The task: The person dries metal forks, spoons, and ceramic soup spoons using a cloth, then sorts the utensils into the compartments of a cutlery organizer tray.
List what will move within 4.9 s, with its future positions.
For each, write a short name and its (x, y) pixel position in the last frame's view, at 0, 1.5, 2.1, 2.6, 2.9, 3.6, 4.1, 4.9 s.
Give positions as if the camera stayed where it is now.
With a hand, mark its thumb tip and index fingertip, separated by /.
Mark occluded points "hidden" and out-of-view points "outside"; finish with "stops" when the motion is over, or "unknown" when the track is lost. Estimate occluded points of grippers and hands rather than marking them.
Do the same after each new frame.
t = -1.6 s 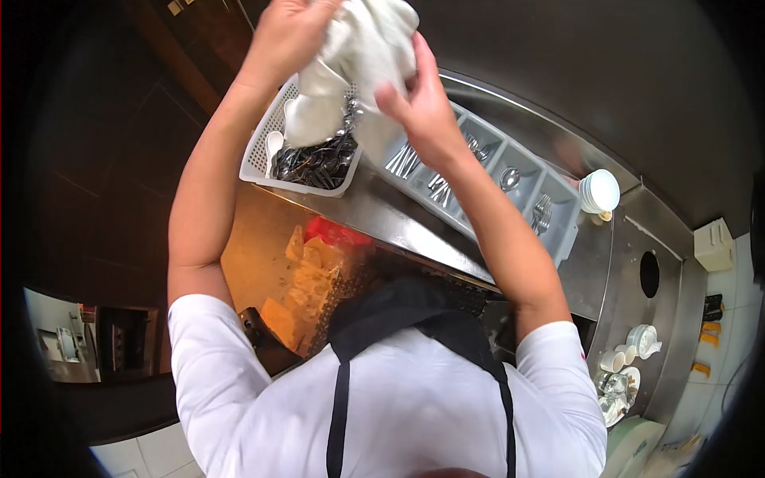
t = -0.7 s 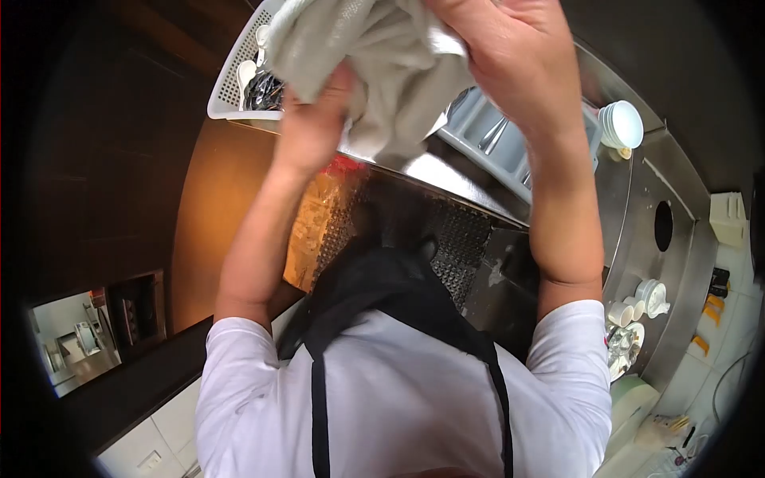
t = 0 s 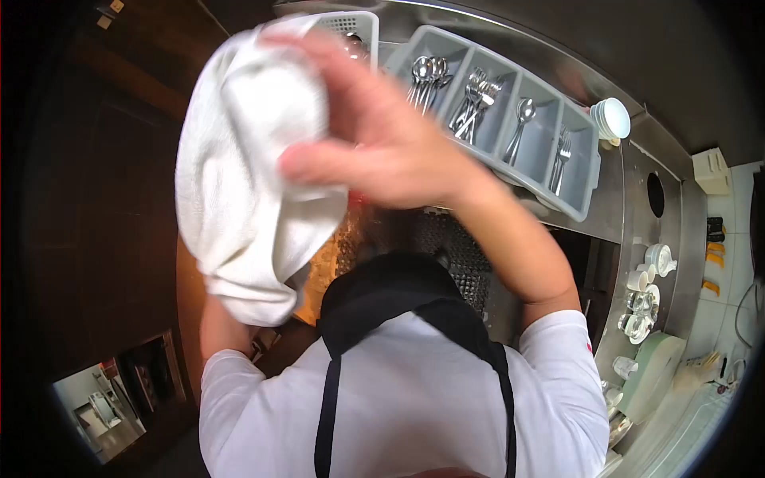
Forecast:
white drying cloth: (253, 173) (408, 254) (449, 293) (484, 257) (439, 231) (318, 187) (471, 59) (428, 78)
left hand: (202, 179)/(250, 156) (390, 206)/(429, 212) (443, 261)/(461, 244) (503, 278)/(516, 267) (454, 258)/(467, 227) (292, 186)/(311, 164) (421, 38)/(406, 14) (416, 67)/(406, 38)
right hand: (281, 178)/(263, 47) (484, 355)/(481, 355) (498, 398)/(494, 394) (524, 281)/(531, 245) (491, 247)/(497, 230) (389, 272)/(392, 254) (611, 148)/(631, 108) (451, 149)/(453, 144)

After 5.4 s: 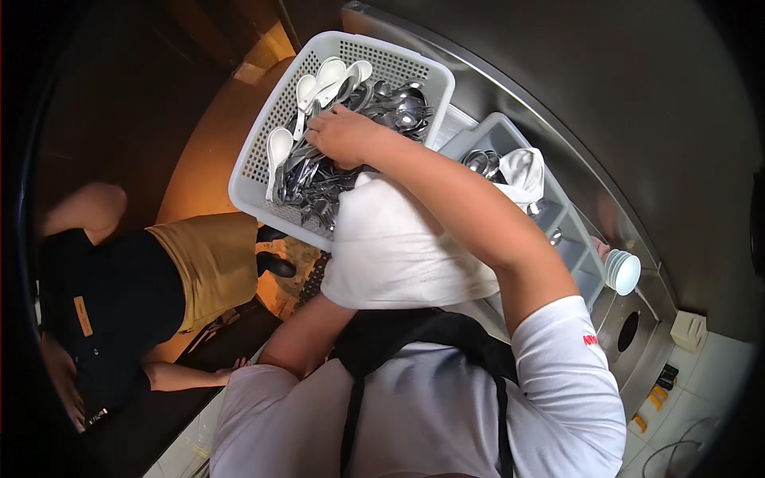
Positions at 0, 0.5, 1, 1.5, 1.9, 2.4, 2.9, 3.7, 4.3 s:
white drying cloth: (404, 249) (405, 244) (416, 238) (428, 238) (487, 196) (469, 179) (462, 197) (476, 236) (561, 220)
bunch of metal forks and spoons: hidden (324, 122) (337, 111) (385, 170) (409, 191) (431, 173) (468, 172) (493, 142) (325, 23)
left hand: (416, 245)/(414, 196) (407, 230)/(413, 189) (371, 208)/(398, 191) (376, 179)/(377, 163) (396, 163)/(400, 138) (412, 118)/(437, 127) (474, 186)/(481, 167) (476, 170)/(480, 122) (307, 23)/(346, 15)
right hand: (338, 156)/(318, 140) (307, 151)/(310, 149) (352, 125)/(341, 126) (375, 175)/(372, 163) (421, 207)/(401, 198) (440, 239)/(483, 185) (482, 252)/(524, 187) (524, 227)/(475, 149) (629, 258)/(614, 242)

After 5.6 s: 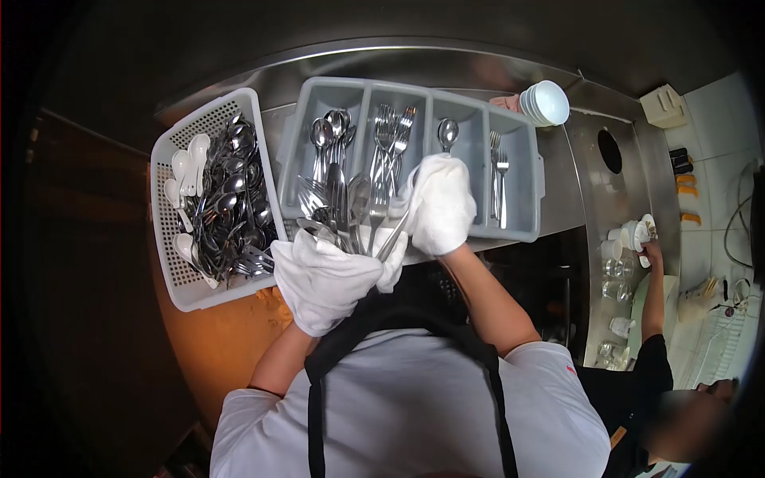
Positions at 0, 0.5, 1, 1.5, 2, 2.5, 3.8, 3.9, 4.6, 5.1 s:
white drying cloth: (377, 251) (366, 263) (357, 259) (370, 258) (375, 257) (391, 246) (414, 259) (417, 260) (404, 255) (386, 262)
bunch of metal forks and spoons: (341, 221) (327, 230) (308, 238) (312, 240) (338, 210) (357, 230) (379, 232) (383, 220) (370, 226) (340, 230)
small metal spoon: (400, 227) (425, 169) (446, 160) (446, 160) (446, 160) (446, 160) hidden hidden hidden hidden
left hand: (364, 264)/(331, 256) (341, 273)/(324, 255) (286, 266)/(289, 267) (350, 259)/(342, 246) (358, 255)/(363, 249) (375, 276)/(363, 283) (389, 255)/(390, 250) (381, 261)/(382, 255) (395, 268)/(394, 268) (365, 267)/(370, 263)
right hand: (394, 201)/(398, 192) (377, 251)/(387, 237) (372, 243)/(373, 226) (379, 211)/(382, 214) (376, 232)/(375, 222) (389, 182)/(381, 175) (432, 220)/(424, 217) (434, 208)/(428, 202) (427, 192)/(427, 186) (399, 253)/(393, 231)

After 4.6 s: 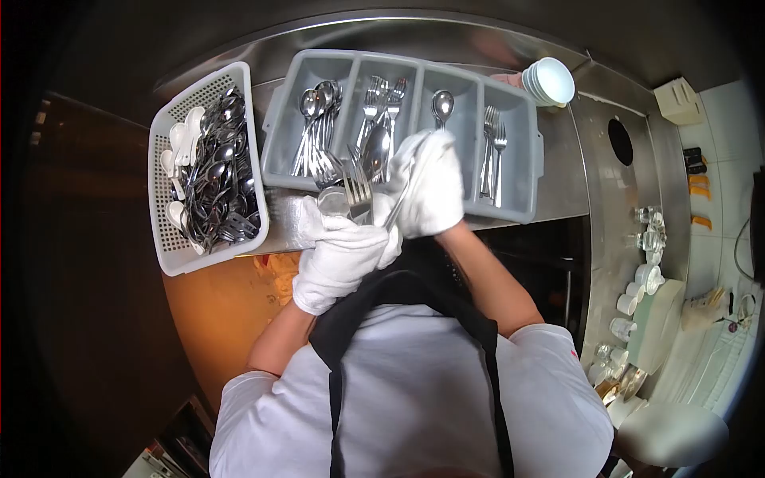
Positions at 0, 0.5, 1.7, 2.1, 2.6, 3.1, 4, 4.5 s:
white drying cloth: (380, 225) (364, 233) (364, 216) (363, 216) (311, 223) (348, 224) (341, 215) (343, 203)
bunch of metal forks and spoons: (347, 194) (321, 198) (333, 203) (327, 205) (266, 204) (288, 194) (314, 177) (303, 171)
left hand: (370, 239)/(371, 238) (344, 237)/(349, 233) (351, 240)/(354, 237) (346, 250)/(352, 240) (301, 238)/(305, 227) (308, 227)/(314, 220) (333, 213)/(332, 226) (335, 217)/(339, 219)
right hand: (405, 159)/(407, 153) (376, 223)/(371, 199) (369, 166)/(363, 154) (379, 139)/(372, 137) (310, 175)/(312, 169) (416, 180)/(415, 172) (339, 187)/(337, 153) (352, 156)/(353, 145)

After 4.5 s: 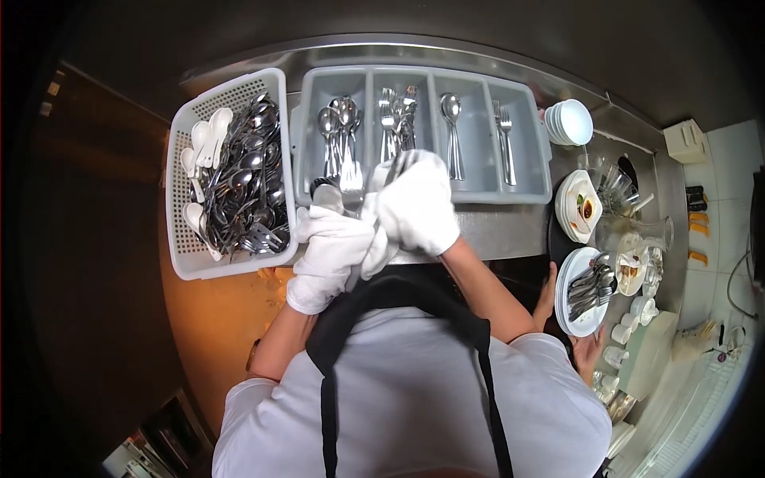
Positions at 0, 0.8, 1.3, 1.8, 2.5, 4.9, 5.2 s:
white drying cloth: (377, 229) (411, 241) (402, 239) (399, 244) (370, 246) (369, 244) (366, 249)
bunch of metal forks and spoons: (338, 194) (379, 205) (379, 196) (380, 213) (353, 206) (342, 224) (339, 201)
metal fork: (400, 173) (436, 182) (452, 165) (452, 155) (452, 141) stops
left hand: (367, 242)/(371, 244) (398, 252)/(398, 243) (402, 230)/(402, 248) (393, 258)/(395, 252) (355, 231)/(355, 240) (358, 249)/(361, 235) (370, 255)/(367, 243)
right hand: (389, 185)/(391, 174) (454, 192)/(459, 180) (414, 230)/(423, 200) (410, 188)/(411, 183) (377, 215)/(385, 210) (396, 185)/(397, 174) (371, 218)/(371, 198)

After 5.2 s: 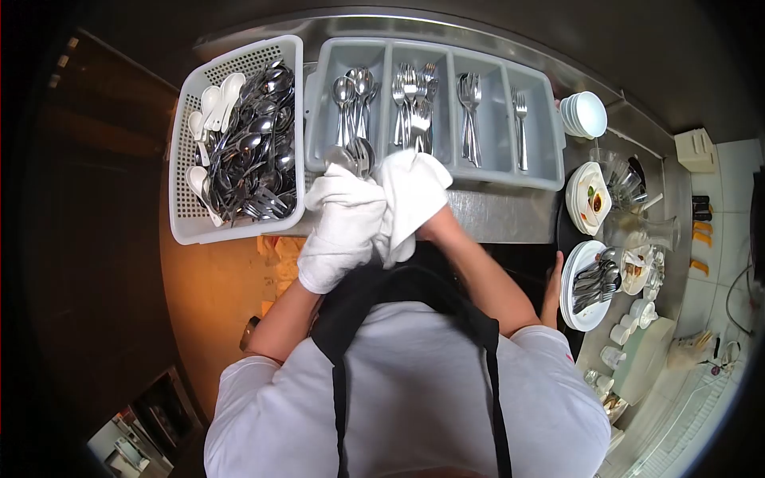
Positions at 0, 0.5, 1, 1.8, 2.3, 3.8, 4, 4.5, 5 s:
white drying cloth: (377, 215) (385, 211) (347, 222) (373, 222) (379, 208) (212, 322) (190, 278) (159, 213) (152, 218)
bunch of metal forks and spoons: (353, 163) (367, 172) (319, 173) (367, 186) (375, 165) hidden hidden hidden hidden
large metal spoon: hidden (385, 172) (365, 125) hidden hidden hidden hidden hidden hidden
metal fork: hidden hidden hidden (388, 223) (411, 135) hidden hidden hidden hidden
left hand: (380, 221)/(378, 208) (377, 218)/(380, 215) (307, 202)/(303, 197) (384, 232)/(383, 217) (386, 193)/(385, 200) (151, 311)/(150, 304) (142, 251)/(153, 246) (176, 173)/(187, 159) (162, 198)/(167, 186)
right hand: (384, 183)/(384, 164) (395, 172)/(387, 147) (365, 182)/(364, 164) (402, 172)/(407, 150) (396, 154)/(400, 155) (403, 198)/(399, 181) (351, 192)/(357, 165) (351, 177)/(364, 165) (338, 167)/(358, 152)

